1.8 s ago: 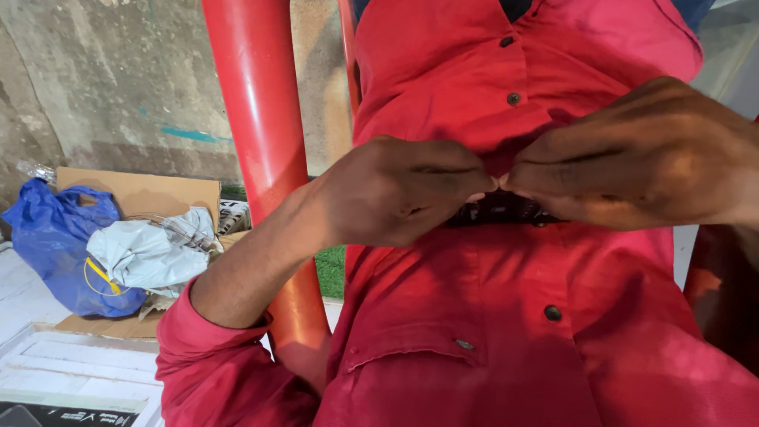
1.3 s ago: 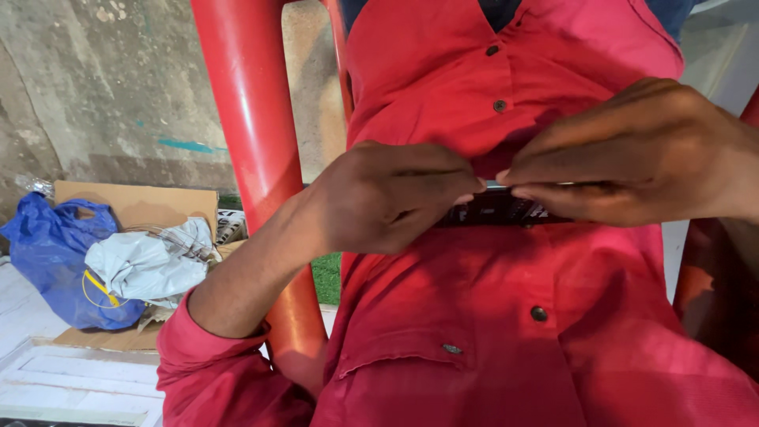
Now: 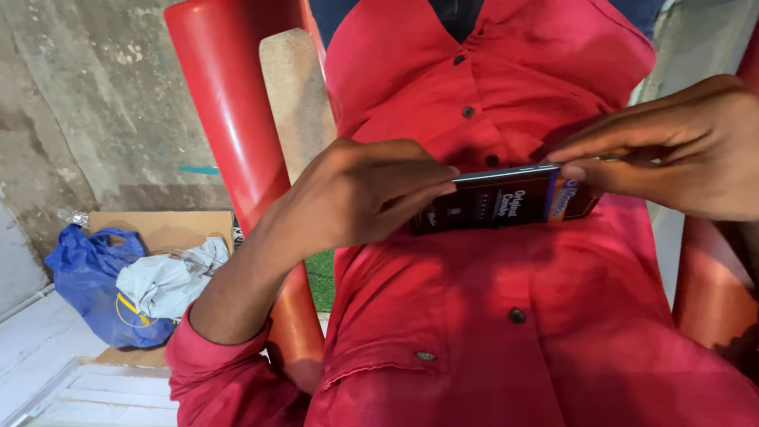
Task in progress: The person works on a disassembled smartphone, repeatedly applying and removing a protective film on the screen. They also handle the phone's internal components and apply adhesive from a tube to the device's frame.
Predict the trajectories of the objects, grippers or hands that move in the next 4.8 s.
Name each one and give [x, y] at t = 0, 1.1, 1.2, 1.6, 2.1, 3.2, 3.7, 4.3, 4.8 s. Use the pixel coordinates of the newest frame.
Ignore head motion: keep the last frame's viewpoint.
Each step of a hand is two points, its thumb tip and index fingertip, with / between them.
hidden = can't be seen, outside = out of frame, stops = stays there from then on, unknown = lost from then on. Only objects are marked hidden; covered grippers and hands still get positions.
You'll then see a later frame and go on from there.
smartphone with open back and printed screen film: [508, 199] [505, 200] [507, 198] [515, 196] [492, 157] [523, 92] [528, 152] [537, 157] [456, 124]
left hand: [441, 197]/[445, 179] [426, 202]/[443, 182] [420, 202]/[440, 183] [426, 210]/[429, 187] [409, 148]/[417, 138] [414, 121]/[425, 106] [429, 167]/[441, 155] [491, 160]/[513, 123] [384, 88]/[396, 75]
right hand: [576, 168]/[557, 155] [603, 179]/[598, 150] [612, 178]/[605, 149] [615, 192]/[613, 165] [600, 113]/[583, 92] [667, 103]/[660, 32] [636, 144]/[650, 117] [597, 165]/[608, 124] [531, 136]/[519, 78]

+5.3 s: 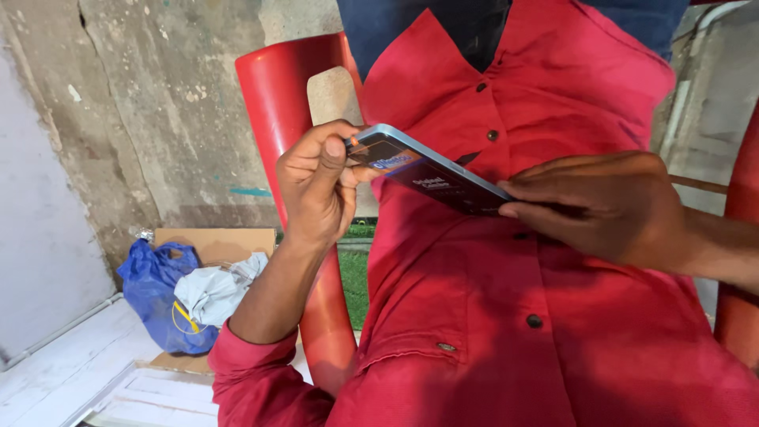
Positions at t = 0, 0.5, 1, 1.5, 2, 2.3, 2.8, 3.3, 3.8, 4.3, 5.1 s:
smartphone with open back and printed screen film: [432, 173] [435, 157] [484, 130] [443, 127] [412, 146] [413, 154] [426, 183] [424, 226] [429, 262] [424, 201] [549, 96]
left hand: [330, 141]/[356, 134] [325, 132]/[357, 113] [446, 306]/outside [328, 281]/outside [317, 286]/outside [345, 293]/outside [350, 310]/[113, 52] [380, 349]/[131, 159] unknown
right hand: [514, 212]/[514, 183] [522, 195]/[524, 169] [631, 227]/[652, 197] [663, 225]/[743, 218] [688, 262]/[692, 277] [663, 264]/[663, 283] [653, 282]/[655, 294] [696, 254]/[682, 272] [683, 280]/[673, 316] outside unknown

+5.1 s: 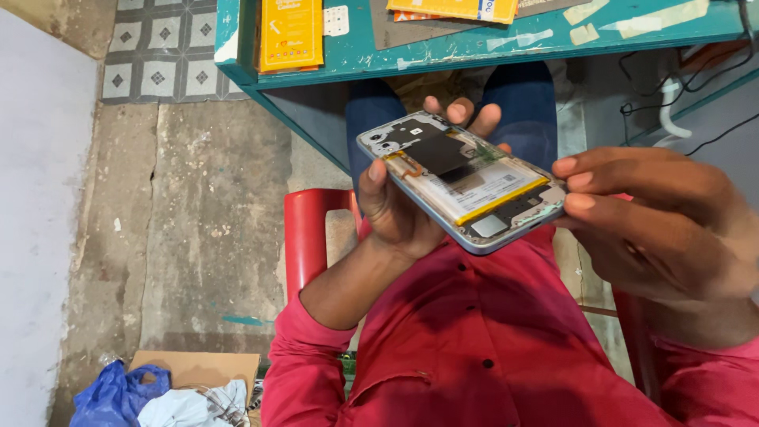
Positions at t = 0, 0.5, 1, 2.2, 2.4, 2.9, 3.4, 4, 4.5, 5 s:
smartphone with open back and printed screen film: [460, 180] [484, 246] [490, 293] [479, 286] [481, 284] [486, 282] [484, 279] [493, 281] [496, 276] [499, 291]
left hand: [379, 165]/[434, 116] [399, 233]/[464, 238] [467, 306]/[474, 267] [475, 302]/[469, 276] [472, 294]/[465, 273] [464, 295]/[465, 264] [457, 289]/[457, 269] [460, 296]/[461, 273] [473, 289]/[471, 265] [480, 294]/[483, 285]
right hand: [548, 212]/[576, 196] [534, 248]/[532, 226] [529, 305]/[518, 278] [514, 316]/[496, 287] [509, 314]/[495, 287] [530, 300]/[511, 276] [530, 290]/[515, 271] [555, 276]/[542, 262] [544, 286]/[528, 262] [529, 293]/[521, 275]

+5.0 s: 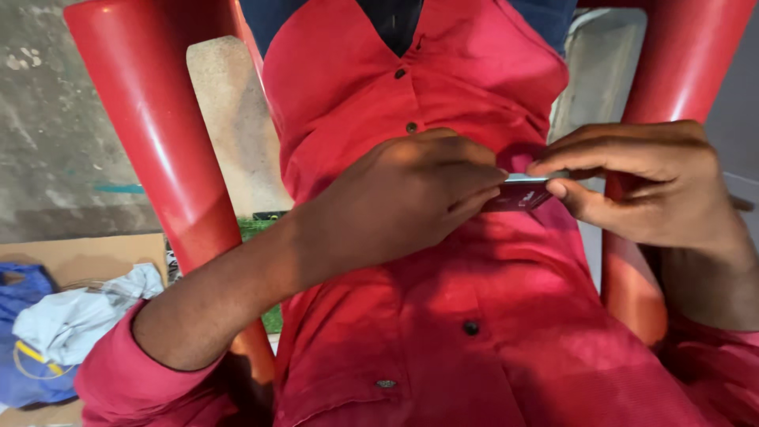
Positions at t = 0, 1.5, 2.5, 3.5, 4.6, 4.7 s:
smartphone with open back and printed screen film: [512, 191] [496, 194] [485, 194] [482, 192] [462, 102] [464, 108]
left hand: [488, 202]/[494, 188] [454, 197]/[475, 183] [441, 200]/[464, 183] [457, 181]/[473, 168] [371, 131]/[392, 55] [377, 122]/[393, 44]
right hand: [552, 185]/[545, 160] [544, 193]/[540, 174] [520, 201]/[513, 182] [536, 179]/[528, 163] [535, 109]/[526, 91] [523, 118]/[507, 100]

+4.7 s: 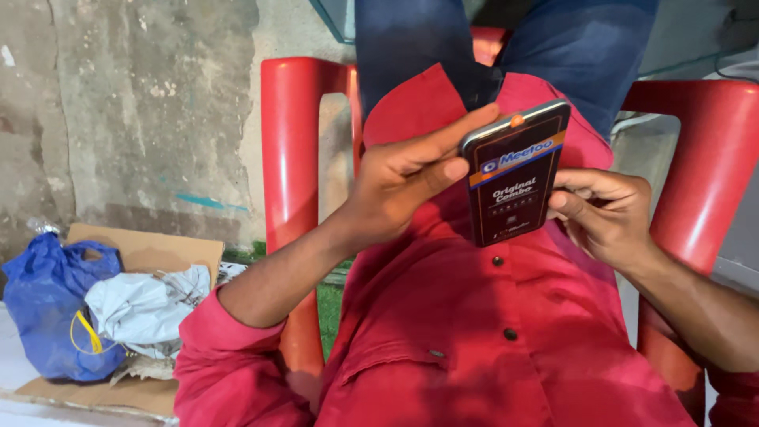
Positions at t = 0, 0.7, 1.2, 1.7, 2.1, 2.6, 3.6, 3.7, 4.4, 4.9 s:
smartphone with open back and printed screen film: [516, 173] [527, 167] [530, 171] [529, 163] [529, 153] [523, 155] [534, 147] [533, 147] [543, 144] [565, 149]
left hand: [458, 164]/[478, 117] [489, 155]/[494, 92] [497, 168]/[497, 95] [488, 160]/[492, 116] [494, 170]/[496, 123] [494, 169]/[496, 122] [499, 161]/[503, 105] [499, 160]/[503, 105] [519, 157]/[511, 92] [540, 159]/[547, 93]
right hand: [561, 194]/[549, 178] [559, 185]/[537, 171] [558, 185]/[538, 173] [563, 182]/[542, 170] [563, 176]/[542, 166] unknown

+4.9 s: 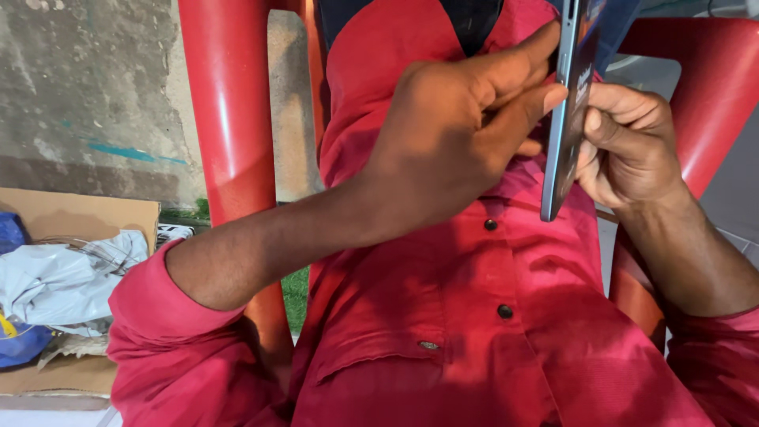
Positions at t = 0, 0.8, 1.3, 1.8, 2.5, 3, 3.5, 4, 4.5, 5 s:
smartphone with open back and printed screen film: [574, 89] [614, 95] [627, 89] [656, 50] [532, 180] [503, 189] [512, 193] [520, 201] [522, 199] [515, 195]
left hand: [558, 97]/[571, 10] [562, 105]/[579, 37] [560, 115]/[576, 44] [531, 162]/[545, 75] [468, 186]/[504, 156] [481, 195]/[504, 164] [481, 186]/[494, 171] [474, 192]/[481, 181] [470, 196]/[494, 187] [500, 186]/[509, 169]
right hand: [597, 115]/[567, 104] [629, 130]/[595, 111] [637, 132]/[610, 108] [631, 126]/[613, 103] [609, 147]/[598, 126] [538, 181]/[528, 163] [528, 178]/[518, 164] [532, 181]/[513, 169] [538, 182]/[522, 171] [527, 189]/[516, 171]

